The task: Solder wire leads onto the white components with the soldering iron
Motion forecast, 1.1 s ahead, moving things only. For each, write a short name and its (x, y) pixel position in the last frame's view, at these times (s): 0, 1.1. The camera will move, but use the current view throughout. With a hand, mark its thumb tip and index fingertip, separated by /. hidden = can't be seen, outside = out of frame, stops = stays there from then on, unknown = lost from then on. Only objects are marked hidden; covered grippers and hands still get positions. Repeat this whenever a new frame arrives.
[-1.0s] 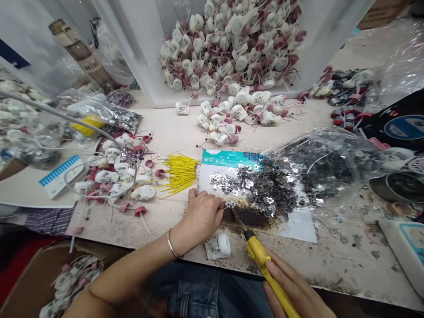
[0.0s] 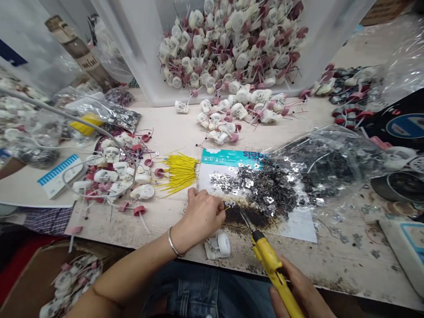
yellow soldering iron: (270, 263) (250, 234)
white component with pink cap: (217, 246) (225, 226)
short yellow wire: (227, 208) (214, 251)
left hand: (221, 210)/(219, 218) (212, 249)/(217, 249)
right hand: (276, 282)/(289, 273) (237, 224)/(240, 234)

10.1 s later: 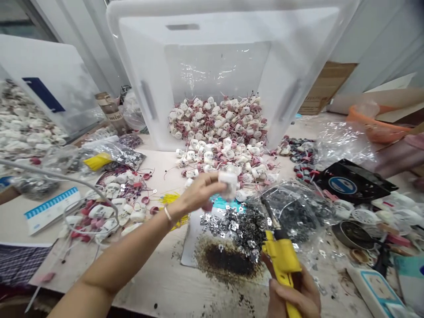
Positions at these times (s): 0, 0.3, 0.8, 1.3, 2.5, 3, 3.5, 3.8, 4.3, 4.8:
yellow soldering iron: hidden (233, 268) (230, 282) (227, 286) hidden hidden (258, 304) (230, 279) (238, 289) (233, 291)
white component with pink cap: (227, 184) (212, 275) (211, 274) (212, 269) (217, 264) (218, 264) (217, 266) (215, 267) (213, 286) (213, 286)
left hand: (228, 185)/(230, 190) (218, 268)/(206, 292) (175, 287)/(175, 297) (202, 281)/(200, 282) (208, 273)/(211, 281) (208, 273)/(209, 283) (213, 292)/(215, 270) (207, 269)/(207, 271) (203, 249)/(204, 255) (201, 240)/(200, 245)

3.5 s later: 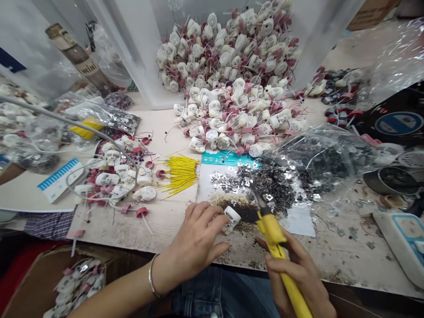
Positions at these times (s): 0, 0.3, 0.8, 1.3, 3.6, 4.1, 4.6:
yellow soldering iron: (277, 249) (245, 229) (255, 238) (249, 239) hidden (266, 257) hidden
white component with pink cap: (231, 218) (229, 220) (227, 234) stops
left hand: (228, 240)/(229, 223) (221, 223)/(222, 224) (215, 205)/(216, 210) (212, 197)/(212, 202) (229, 205)/(224, 214) (227, 204)/(226, 214) (225, 214)/(225, 221)
right hand: (267, 259)/(264, 265) (238, 227)/(235, 230) (251, 243)/(253, 241) (258, 255)/(252, 238) unknown

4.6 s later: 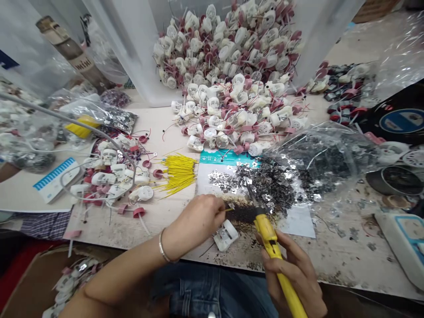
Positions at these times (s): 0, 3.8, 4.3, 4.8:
yellow soldering iron: hidden (275, 264) (246, 238) (250, 224)
white component with pink cap: (225, 235) (225, 221) (219, 236) hidden
left hand: (223, 215)/(223, 222) (214, 230)/(216, 239) (224, 254)/(224, 220) (99, 256)/(99, 250)

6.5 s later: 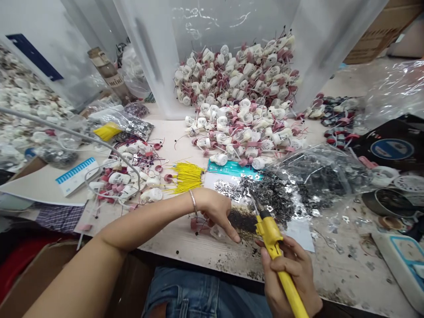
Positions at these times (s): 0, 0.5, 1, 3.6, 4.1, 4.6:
yellow soldering iron: (275, 247) (235, 231) (251, 235) hidden (278, 261) (252, 236)
white component with pink cap: (217, 230) (219, 228) (228, 227) (232, 227) stops
left hand: (239, 242)/(213, 229) (205, 229)/(206, 226) (202, 227)/(204, 230) (224, 235)/(224, 244) (226, 240)/(222, 223) (219, 209)/(220, 214)
right hand: (266, 251)/(272, 271) (231, 235)/(227, 236) (237, 230)/(242, 239) unknown

